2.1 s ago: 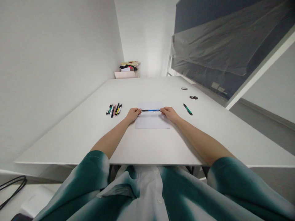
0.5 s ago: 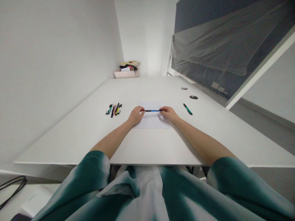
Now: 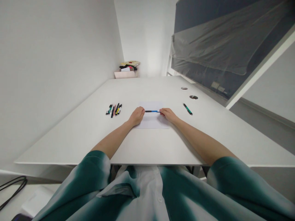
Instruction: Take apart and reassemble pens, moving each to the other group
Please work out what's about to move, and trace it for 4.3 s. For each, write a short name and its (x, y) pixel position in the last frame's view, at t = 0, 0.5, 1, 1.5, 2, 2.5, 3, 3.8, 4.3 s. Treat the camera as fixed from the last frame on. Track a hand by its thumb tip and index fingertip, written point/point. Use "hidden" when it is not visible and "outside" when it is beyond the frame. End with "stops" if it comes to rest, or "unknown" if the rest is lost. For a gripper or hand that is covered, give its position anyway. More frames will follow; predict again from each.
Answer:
left hand: (144, 110)/(145, 113) (146, 109)/(142, 115) (144, 109)/(141, 115) (143, 108)/(141, 115) (143, 111)/(144, 109) (146, 113)/(146, 113) (147, 115)/(148, 112) stops
right hand: (158, 109)/(160, 115) (157, 109)/(160, 115) (156, 109)/(159, 115) (156, 110)/(157, 115) (158, 109)/(158, 114) (155, 114)/(153, 113) stops

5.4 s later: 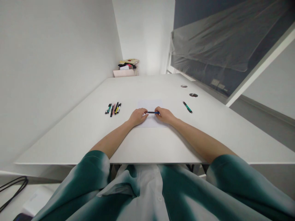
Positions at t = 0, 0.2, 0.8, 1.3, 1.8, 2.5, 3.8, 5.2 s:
blue pen with black grip: (156, 113) (156, 113) (157, 112) (157, 112) (157, 112) (157, 113) (162, 110) (158, 112)
right hand: (156, 114)/(154, 112) (156, 114)/(154, 113) (157, 114)/(155, 112) (158, 114)/(156, 112) (158, 114)/(156, 112) (157, 114)/(155, 113) (163, 112)/(160, 110) (158, 113)/(156, 111)

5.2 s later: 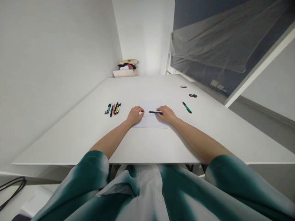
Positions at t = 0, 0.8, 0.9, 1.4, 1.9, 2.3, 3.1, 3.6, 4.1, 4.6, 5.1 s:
thin ink refill: (150, 112) (152, 113) stops
left hand: (143, 113)/(144, 113) (144, 114)/(145, 114) (145, 115)/(146, 116) (146, 117)/(147, 118) (141, 112)/(143, 112) (135, 112)/(135, 110) (135, 112)/(135, 110) (135, 112)/(135, 110) (135, 112)/(136, 110) (140, 112)/(141, 109) (147, 117)/(149, 118)
right hand: (158, 114)/(156, 111) (158, 114)/(156, 114) (157, 114)/(156, 115) (157, 114)/(156, 116) (162, 109)/(160, 110) (167, 110)/(165, 109) (167, 110)/(166, 109) (167, 110)/(166, 109) (167, 110)/(166, 109) (163, 110)/(162, 108) (155, 115)/(154, 115)

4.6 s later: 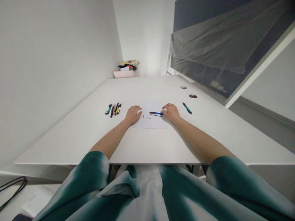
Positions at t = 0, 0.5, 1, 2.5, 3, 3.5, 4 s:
left hand: (141, 112)/(142, 110) (148, 118)/(149, 119) (148, 118)/(149, 119) (145, 116)/(146, 116) (148, 116)/(149, 117) (144, 117)/(146, 115) (144, 115)/(146, 115)
right hand: (163, 110)/(162, 109) (155, 115)/(154, 116) stops

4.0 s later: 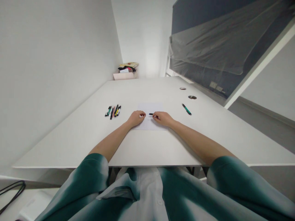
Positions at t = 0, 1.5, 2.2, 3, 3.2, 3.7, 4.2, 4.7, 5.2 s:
blue pen with black grip: (153, 114) (153, 114) (153, 114) (159, 113) (159, 113) (158, 114) (155, 115) stops
small pen tip cone: (145, 115) (148, 115) (143, 113) (139, 113) (139, 113) (140, 113) (145, 114) stops
thin ink refill: (153, 117) (152, 116) (148, 112) (143, 112) (143, 112) (145, 113) (146, 114) hidden hidden
left hand: (144, 117)/(146, 116) (148, 117)/(150, 117) (143, 114)/(143, 114) (139, 114)/(139, 114) (139, 114)/(139, 114) (140, 114)/(140, 115) (144, 116)/(146, 115) stops
right hand: (154, 118)/(152, 118) (153, 117)/(150, 118) (157, 111)/(155, 111) (160, 113)/(158, 113) (159, 113)/(157, 113) (158, 114)/(156, 113) (155, 116)/(153, 115) stops

